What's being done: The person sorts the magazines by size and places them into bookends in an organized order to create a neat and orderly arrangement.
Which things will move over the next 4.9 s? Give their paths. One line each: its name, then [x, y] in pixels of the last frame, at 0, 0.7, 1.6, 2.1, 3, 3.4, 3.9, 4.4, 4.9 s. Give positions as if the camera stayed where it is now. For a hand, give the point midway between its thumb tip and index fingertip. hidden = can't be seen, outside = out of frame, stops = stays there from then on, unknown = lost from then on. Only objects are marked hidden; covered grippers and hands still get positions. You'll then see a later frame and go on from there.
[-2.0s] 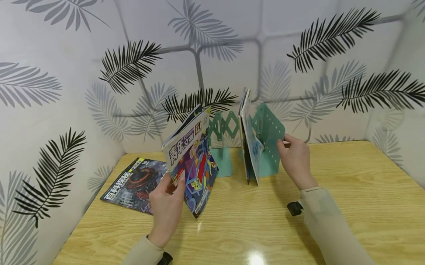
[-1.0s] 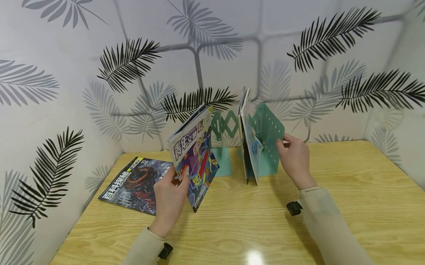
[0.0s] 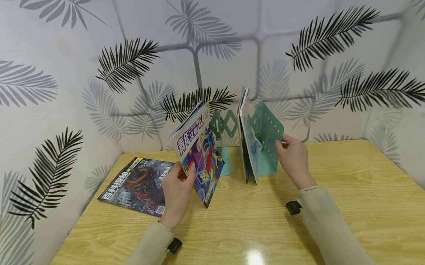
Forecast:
colorful purple and white magazine: [200, 152] [203, 149] [205, 144] [207, 142] [209, 141] [208, 141] [206, 139] stops
left hand: [196, 163] [199, 158] [202, 155] [203, 151] stops

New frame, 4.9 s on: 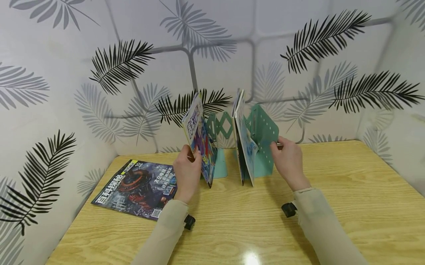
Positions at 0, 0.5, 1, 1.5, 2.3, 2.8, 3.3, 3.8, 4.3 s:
left hand: [200, 153] [203, 152] [198, 158] [187, 166] [156, 180] [145, 185] [130, 192] [118, 195] [115, 193]

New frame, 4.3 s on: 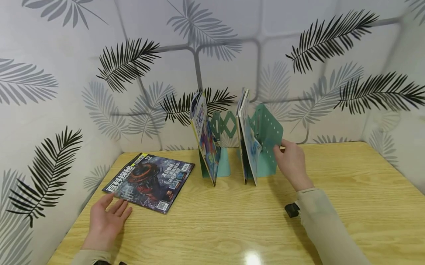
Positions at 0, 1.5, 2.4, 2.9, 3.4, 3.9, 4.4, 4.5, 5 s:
dark magazine with red robot cover: [149, 180] [152, 177] [155, 172] [157, 171] [161, 167] stops
left hand: [120, 189] [131, 187] [141, 179] [146, 178] [154, 172] [154, 171] [154, 171] [155, 170] [157, 168]

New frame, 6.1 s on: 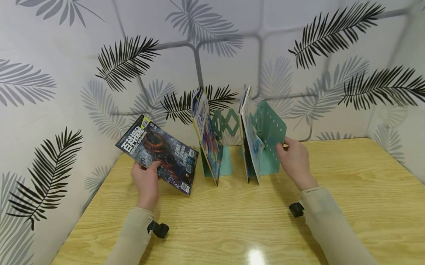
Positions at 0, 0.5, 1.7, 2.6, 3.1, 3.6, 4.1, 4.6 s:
dark magazine with red robot cover: [160, 154] [161, 152] [164, 154] [166, 161] [167, 165] [172, 167] [172, 169] [175, 178]
left hand: [161, 154] [162, 153] [165, 156] [167, 162] [169, 167] [176, 169] [176, 170] [176, 179]

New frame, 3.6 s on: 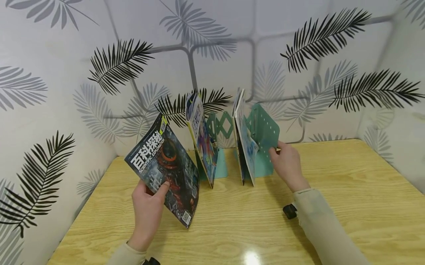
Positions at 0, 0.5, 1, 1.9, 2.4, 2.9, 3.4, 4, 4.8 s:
dark magazine with red robot cover: [167, 170] [167, 172] [169, 181] [174, 183] [173, 182] [174, 183] [174, 184] [174, 188] [181, 191]
left hand: [170, 172] [170, 172] [170, 181] [176, 185] [175, 185] [177, 186] [177, 187] [176, 192] [180, 202]

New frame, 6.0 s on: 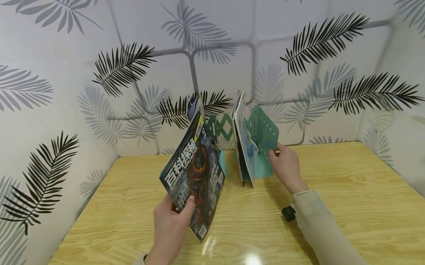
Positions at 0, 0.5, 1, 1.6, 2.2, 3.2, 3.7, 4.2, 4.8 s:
dark magazine with red robot cover: [196, 175] [199, 169] [201, 163] [204, 158] [207, 152] [210, 146] [214, 141] stops
left hand: [196, 187] [199, 178] [202, 169] [205, 163] [209, 159] [209, 149] [215, 145] stops

